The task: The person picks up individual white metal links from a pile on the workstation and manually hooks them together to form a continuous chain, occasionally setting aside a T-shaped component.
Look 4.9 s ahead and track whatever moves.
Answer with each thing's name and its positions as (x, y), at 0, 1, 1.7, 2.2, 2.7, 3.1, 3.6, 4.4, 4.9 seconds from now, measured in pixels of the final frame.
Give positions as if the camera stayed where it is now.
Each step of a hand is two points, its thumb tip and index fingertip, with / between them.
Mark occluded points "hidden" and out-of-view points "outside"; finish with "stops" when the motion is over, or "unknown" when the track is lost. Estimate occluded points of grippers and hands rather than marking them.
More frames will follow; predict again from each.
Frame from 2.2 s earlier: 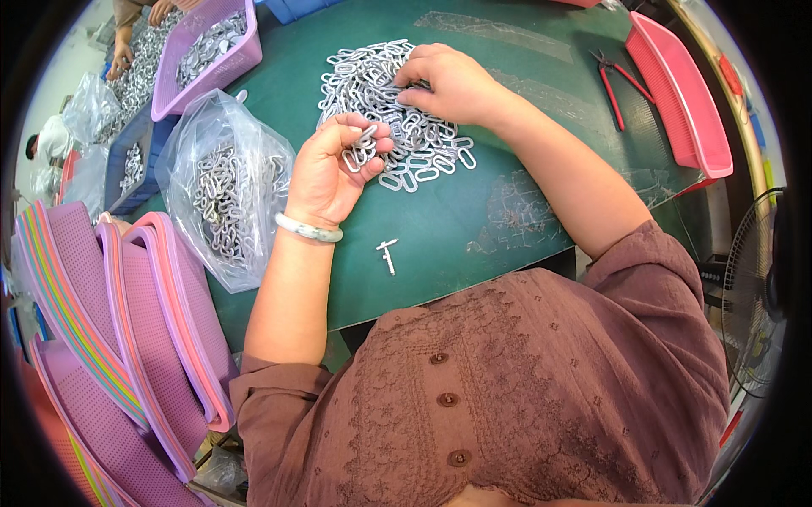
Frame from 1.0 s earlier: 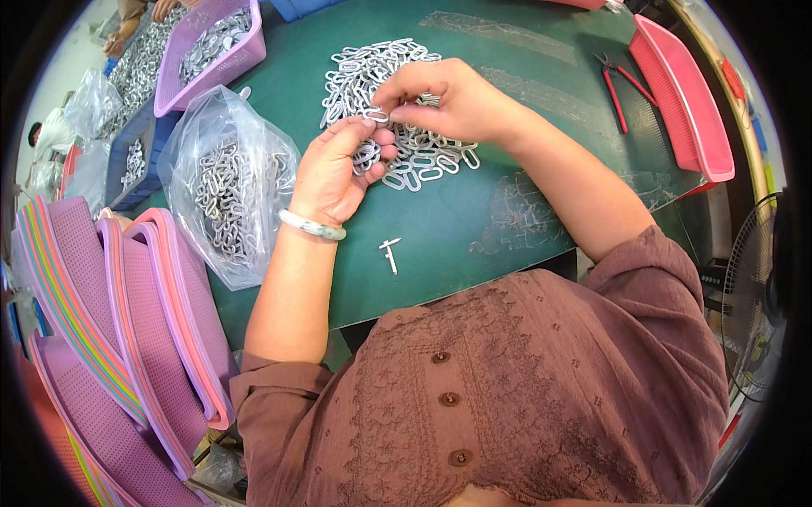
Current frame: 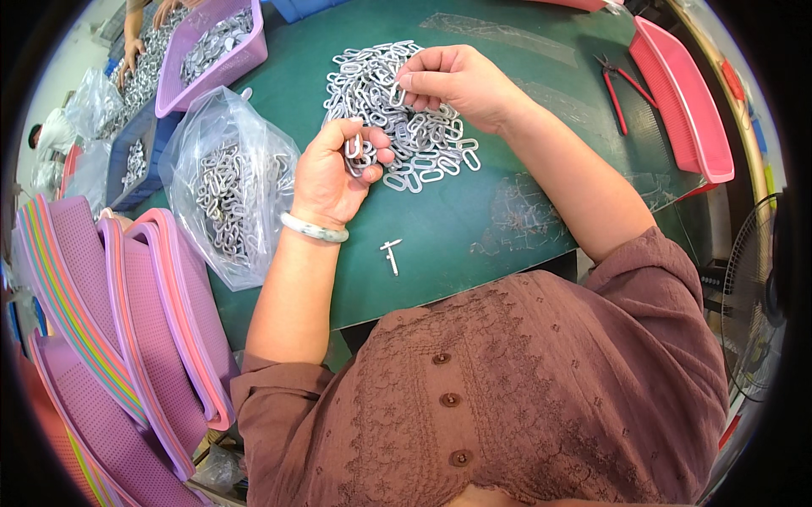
left hand: (352, 122)/(360, 134) (368, 128)/(381, 120) (368, 124)/(383, 122) (369, 121)/(372, 123) (339, 120)/(345, 121) (362, 117)/(377, 123) (355, 120)/(370, 106) (359, 118)/(373, 113) (366, 118)/(378, 122)
right hand: (402, 82)/(396, 84) (412, 97)/(390, 82) (416, 95)/(406, 87) (399, 109)/(391, 105) (412, 134)/(415, 126) (400, 109)/(386, 95) (409, 109)/(407, 99) (403, 97)/(407, 91) (393, 105)/(396, 111)

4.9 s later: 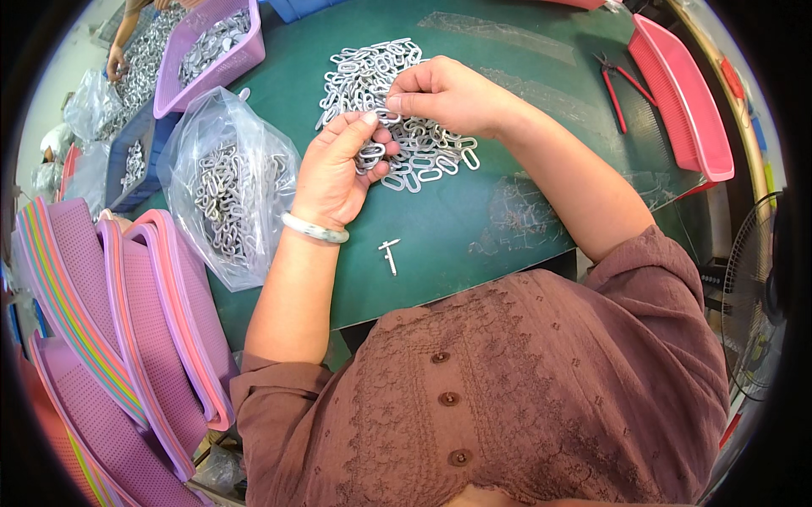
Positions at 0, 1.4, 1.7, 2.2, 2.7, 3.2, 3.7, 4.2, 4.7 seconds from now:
left hand: (363, 117)/(375, 122) (354, 116)/(364, 122) (354, 119)/(365, 121) (350, 113)/(361, 120) (359, 118)/(357, 124) (358, 120)/(373, 119) (355, 132)/(362, 124) (346, 121)/(369, 114) (362, 118)/(370, 118)
right hand: (391, 104)/(394, 111) (401, 86)/(406, 78) (395, 96)/(396, 86) (391, 112)/(384, 104) (391, 101)/(380, 87) (388, 116)/(365, 99) (406, 94)/(398, 85) (394, 98)/(390, 89) (383, 106)/(387, 108)

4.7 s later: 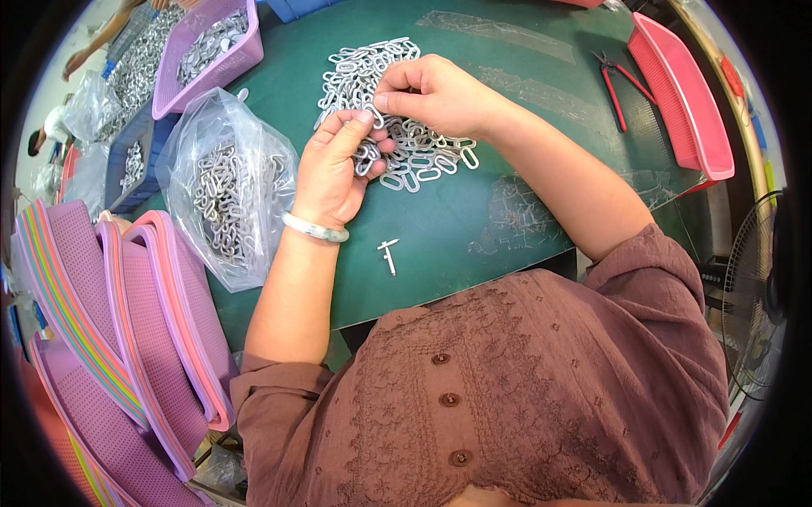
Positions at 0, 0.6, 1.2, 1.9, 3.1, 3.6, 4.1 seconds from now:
bunch of white metal links: (365, 155) (351, 149) (368, 157) (368, 150) (347, 149) (364, 154) (353, 146)
left hand: (360, 117)/(368, 118) (346, 116)/(357, 107) (373, 125)/(376, 126) (363, 120)/(374, 118) (337, 117)/(343, 110) (357, 114)/(366, 117) (342, 118)/(352, 108)
right hand: (381, 105)/(385, 108) (392, 99)/(394, 99) (389, 92)/(394, 91) (385, 105)/(383, 114) (389, 112)/(389, 102) (378, 105)/(380, 111) (393, 99)/(392, 91)

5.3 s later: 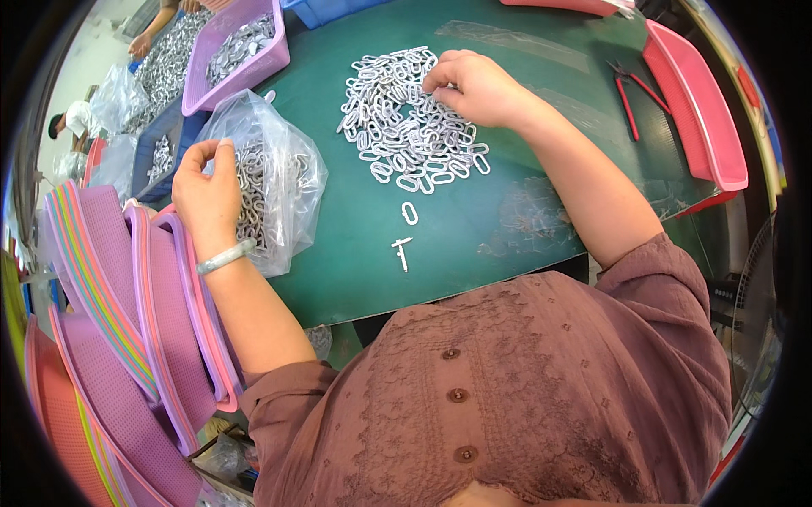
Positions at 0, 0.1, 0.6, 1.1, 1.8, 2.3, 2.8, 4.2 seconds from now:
bunch of white metal links: hidden hidden (409, 111) (395, 121) (412, 144) stops
left hand: (225, 144)/(221, 144) (252, 126)/(249, 121) (394, 105)/(399, 103) (383, 113)/(391, 118) (390, 120)/(419, 123) (400, 128)/(416, 124) (399, 128)/(412, 120) (406, 130)/(420, 119)
right hand: (439, 93)/(430, 86) (440, 103)/(428, 96) (414, 104)/(414, 107) (466, 118)/(463, 105) (433, 132)/(427, 122) (467, 110)/(453, 96) (446, 107)/(444, 103) (451, 106)/(434, 101)

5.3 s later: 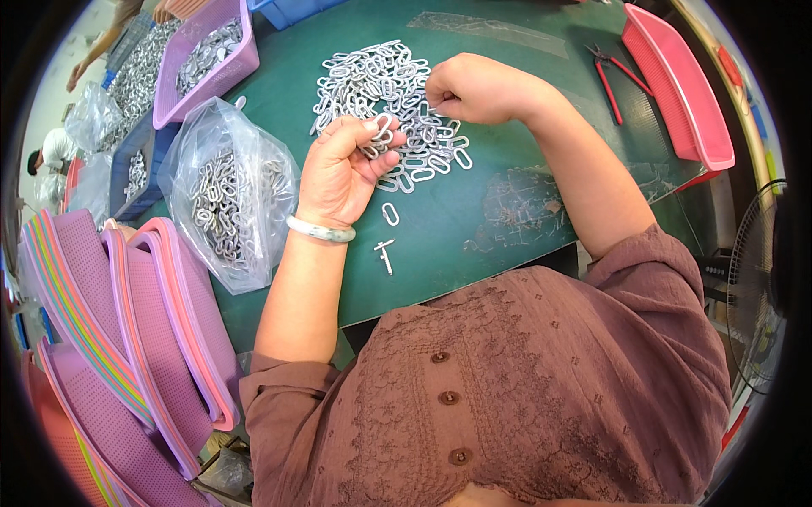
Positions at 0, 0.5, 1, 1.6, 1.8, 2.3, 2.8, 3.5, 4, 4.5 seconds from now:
bunch of white metal links: (377, 138) (388, 155) (373, 144) (376, 151) (384, 153) (385, 150) (377, 150) (374, 155) (377, 154) (368, 146)
left hand: (367, 123)/(370, 125) (384, 121)/(392, 124) (365, 124)/(371, 119) (370, 120)/(389, 120) (363, 115)/(399, 120) (368, 116)/(398, 117) (362, 114)/(390, 120) (375, 126)/(388, 120) (374, 121)/(386, 124) (361, 121)/(372, 115)
right hand: (445, 110)/(445, 103) (413, 121)/(410, 121) (441, 121)/(428, 110) (434, 117)/(431, 107) (415, 124)/(409, 115) (440, 121)/(438, 114) (414, 113)/(411, 105) (423, 113)/(419, 104) (409, 116)/(408, 113) (434, 114)/(433, 107)

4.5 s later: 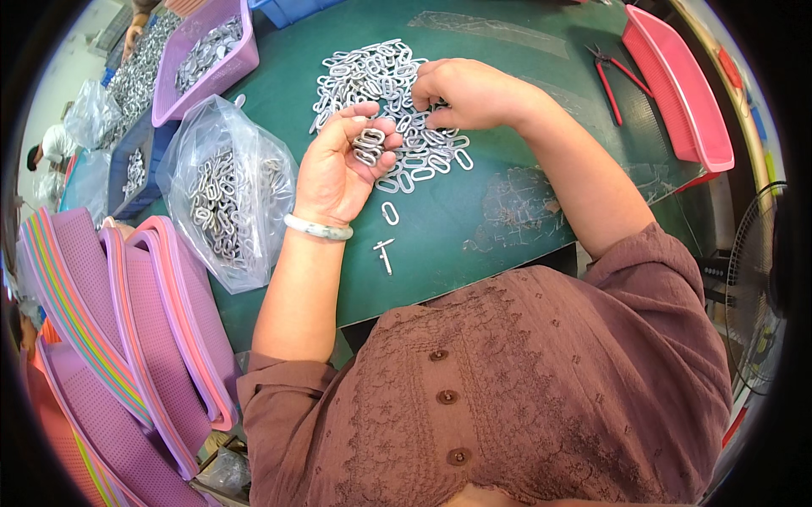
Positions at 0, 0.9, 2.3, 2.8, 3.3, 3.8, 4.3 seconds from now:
right hand: (434, 113)/(433, 106) (415, 114)/(402, 107) (403, 105)/(402, 97) (392, 108)/(386, 103) (420, 137)/(416, 132) (400, 114)/(400, 115) (443, 131)/(434, 119)

